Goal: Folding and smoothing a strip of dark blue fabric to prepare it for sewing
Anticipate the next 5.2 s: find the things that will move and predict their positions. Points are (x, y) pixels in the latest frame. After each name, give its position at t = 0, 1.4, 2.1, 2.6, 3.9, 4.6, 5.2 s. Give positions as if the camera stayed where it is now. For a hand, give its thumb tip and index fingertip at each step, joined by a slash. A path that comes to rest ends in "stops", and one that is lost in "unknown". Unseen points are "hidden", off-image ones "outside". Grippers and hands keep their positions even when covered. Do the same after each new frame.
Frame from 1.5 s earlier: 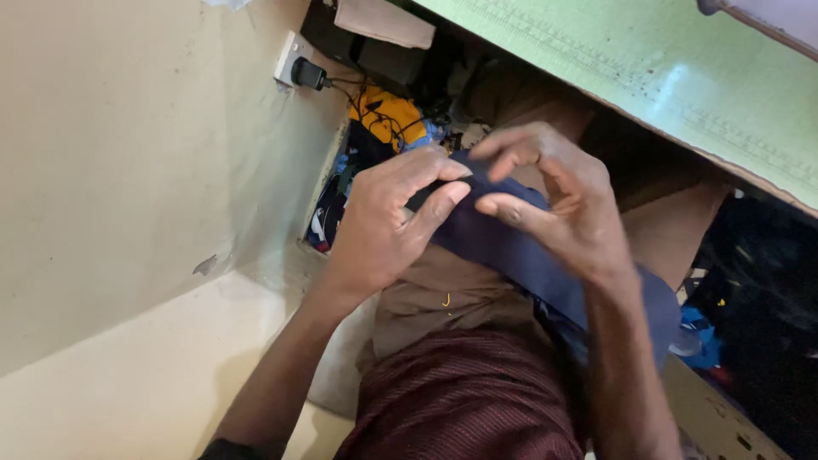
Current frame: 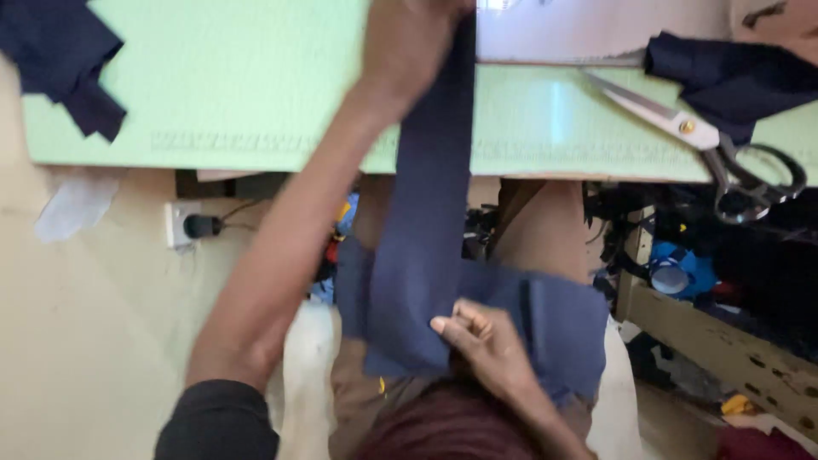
dark blue fabric strip: (428, 198) (438, 115) (441, 127) (448, 66) outside hidden hidden
dark blue fabric strip: (543, 319) (543, 319) (543, 319) (543, 319) (543, 319) (503, 279) (518, 283)
right hand: (437, 320)/(471, 338) (430, 257)/(464, 275) (448, 246)/(449, 249) (454, 234)/(453, 243) (508, 73)/(493, 57) (362, 278)/(357, 260) (371, 277)/(370, 265)

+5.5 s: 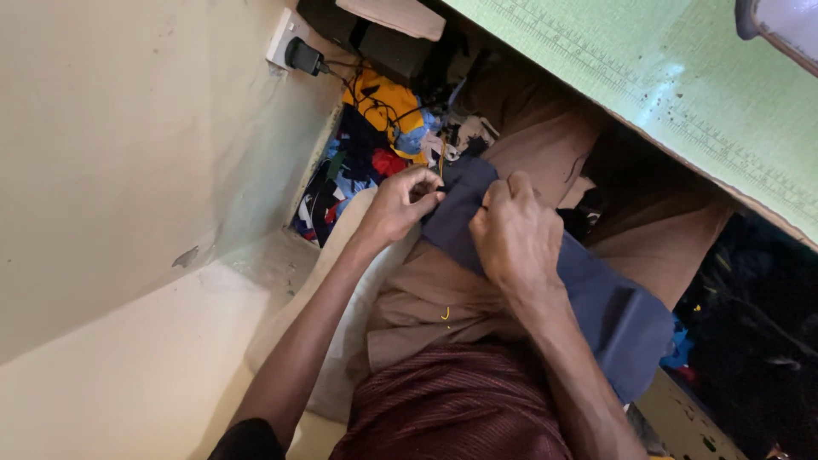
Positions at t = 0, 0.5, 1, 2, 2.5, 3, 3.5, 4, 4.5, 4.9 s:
dark blue fabric strip: (578, 279) (577, 274) (507, 260) (528, 254) (376, 246) (338, 73) (492, 51) (560, 117) (556, 175) (574, 184)
left hand: (442, 195)/(440, 185) (429, 194)/(433, 184) (443, 198)/(443, 169) (438, 138)/(436, 136) unknown
right hand: (486, 211)/(493, 209) (441, 208)/(450, 178) (459, 195)/(469, 178) (634, 302)/(633, 297) (644, 278)/(645, 258) (513, 244)/(554, 260) (592, 257)/(601, 227) (551, 288)/(565, 311) (532, 271)/(547, 297) (538, 263)/(545, 289)

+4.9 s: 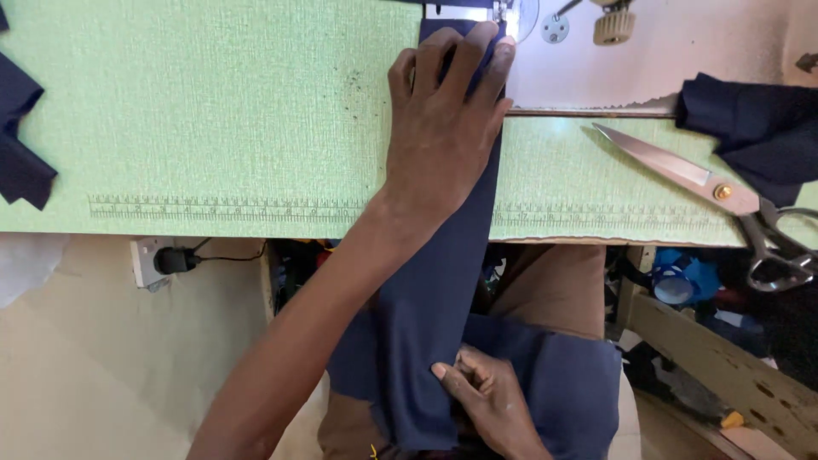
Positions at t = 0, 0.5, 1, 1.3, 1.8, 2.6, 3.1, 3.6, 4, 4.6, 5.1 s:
dark blue fabric strip: (441, 262) (439, 251) (443, 175) (442, 160) (440, 186) (448, 97) (470, 30) hidden hidden hidden hidden
dark blue fabric strip: (543, 364) (543, 364) (543, 364) (543, 364) (543, 364) (543, 364) (543, 364) (543, 364) (503, 316) (505, 322) (494, 330)
left hand: (501, 100)/(506, 50) (501, 86)/(508, 34) (401, 270)/(389, 244) (428, 301)/(418, 287) (425, 296)/(400, 263) (463, 201)/(476, 189) (485, 95)/(492, 71) unknown
right hand: (437, 367)/(456, 389) (436, 355)/(464, 380) (435, 306)/(461, 327) (460, 259)/(461, 270) (452, 318)/(453, 313) (505, 196)/(497, 182) (527, 107)/(510, 81) (494, 213)/(483, 208) (353, 343)/(355, 323) (341, 347)/(335, 323) (303, 373)/(293, 363)

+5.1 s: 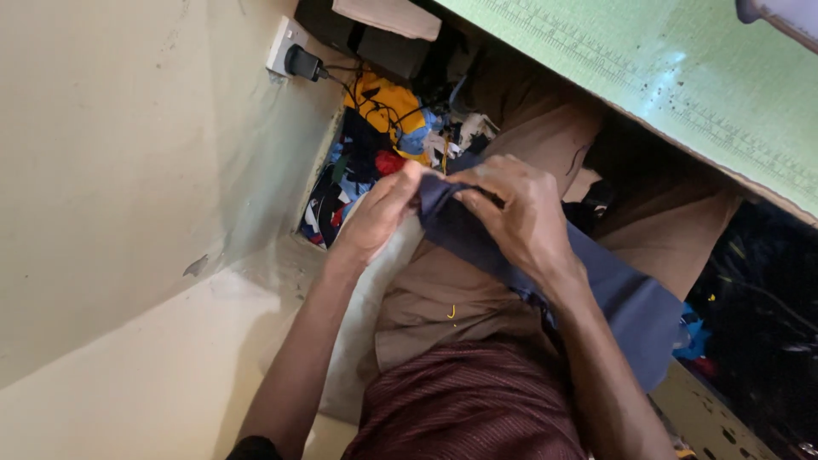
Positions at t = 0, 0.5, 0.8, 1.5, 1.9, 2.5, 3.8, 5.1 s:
dark blue fabric strip: (582, 262) (572, 259) (589, 276) (619, 300) (617, 300) (633, 311) (526, 267) (596, 151)
left hand: (418, 167)/(444, 173) (432, 177)/(434, 151) (449, 182)/(449, 156) (473, 193)/(473, 180) (471, 207)/(475, 194) (523, 219)/(532, 204) (507, 284)/(442, 244) outside
right hand: (453, 193)/(450, 180) (449, 207)/(449, 205) (477, 206)/(473, 195) (498, 232)/(501, 223) (522, 230)/(521, 226) (541, 232)/(553, 215) (610, 282)/(628, 250) (562, 250)/(586, 283)

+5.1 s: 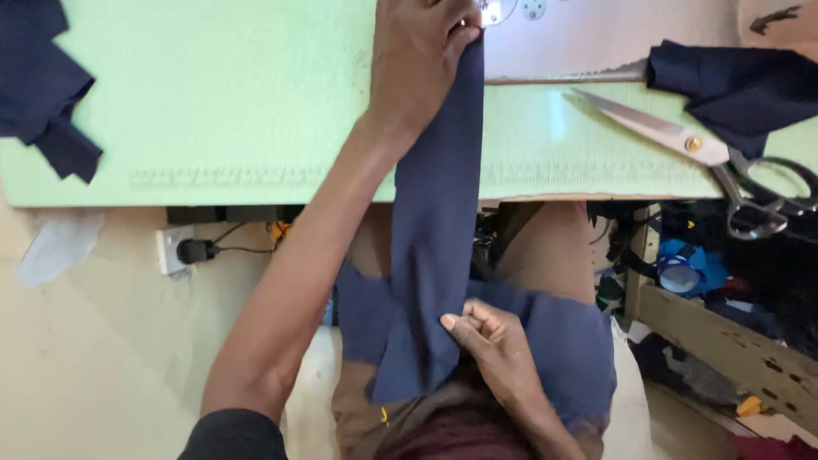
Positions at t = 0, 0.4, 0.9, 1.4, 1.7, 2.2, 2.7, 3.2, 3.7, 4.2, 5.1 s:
dark blue fabric strip: (437, 211) (442, 228) (440, 203) (440, 126) (440, 141) (436, 168) (443, 71) (430, 44) outside hidden hidden
dark blue fabric strip: (550, 332) (550, 332) (550, 332) (550, 332) (550, 332) (550, 332) (550, 332) (550, 332) (550, 332) (550, 332) (433, 301)
left hand: (471, 25)/(470, 21) (483, 75)/(485, 28) (480, 49)/outside (408, 226)/(397, 191) (426, 268)/(418, 264) (424, 270)/(402, 263) (459, 165)/(468, 148) (446, 138)/(460, 122) (459, 15)/(471, 12) (327, 246)/(352, 237) (341, 289)/(333, 278)
right hand: (446, 316)/(481, 335) (447, 306)/(477, 329) (444, 298)/(477, 320) (449, 239)/(454, 251) (465, 241)/(466, 247) (458, 290)/(459, 279) (457, 232)/(466, 218) (498, 99)/(484, 76) (511, 51)/(496, 38) (431, 277)/(427, 273) (373, 310)/(367, 304)

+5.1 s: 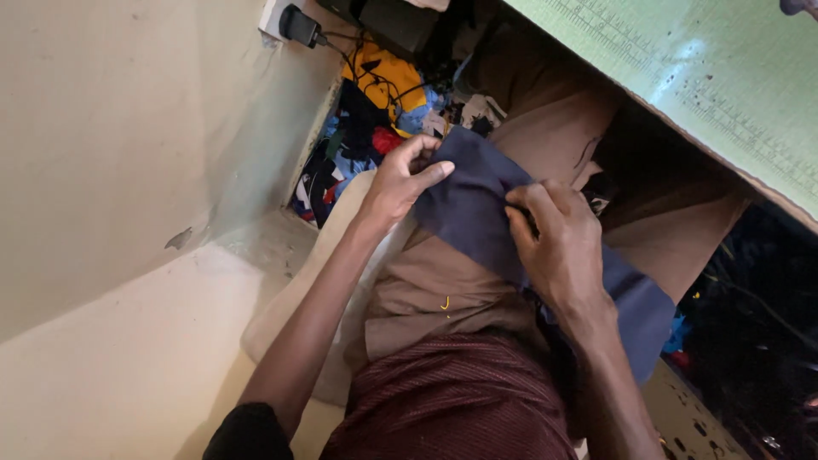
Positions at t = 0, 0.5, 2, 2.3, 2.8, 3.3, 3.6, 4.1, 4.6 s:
dark blue fabric strip: (511, 230) (563, 247) (560, 247) (560, 247) (525, 264) (527, 261) (525, 262) (528, 241) (541, 252)
left hand: (455, 166)/(449, 150) (441, 141)/(450, 135) (471, 165)/(468, 158) (454, 159)/(451, 149) (493, 181)/(504, 162) (495, 189)/(503, 169) (508, 204)/(509, 178) (453, 169)/(453, 157) (434, 171)/(418, 159)
right hand: (508, 203)/(511, 194) (431, 195)/(435, 188) (446, 253)/(447, 254) (443, 251)/(451, 252) (510, 190)/(511, 181) (519, 185)/(528, 180) (524, 180)/(531, 179) (553, 256)/(562, 244) (599, 281)/(611, 267)

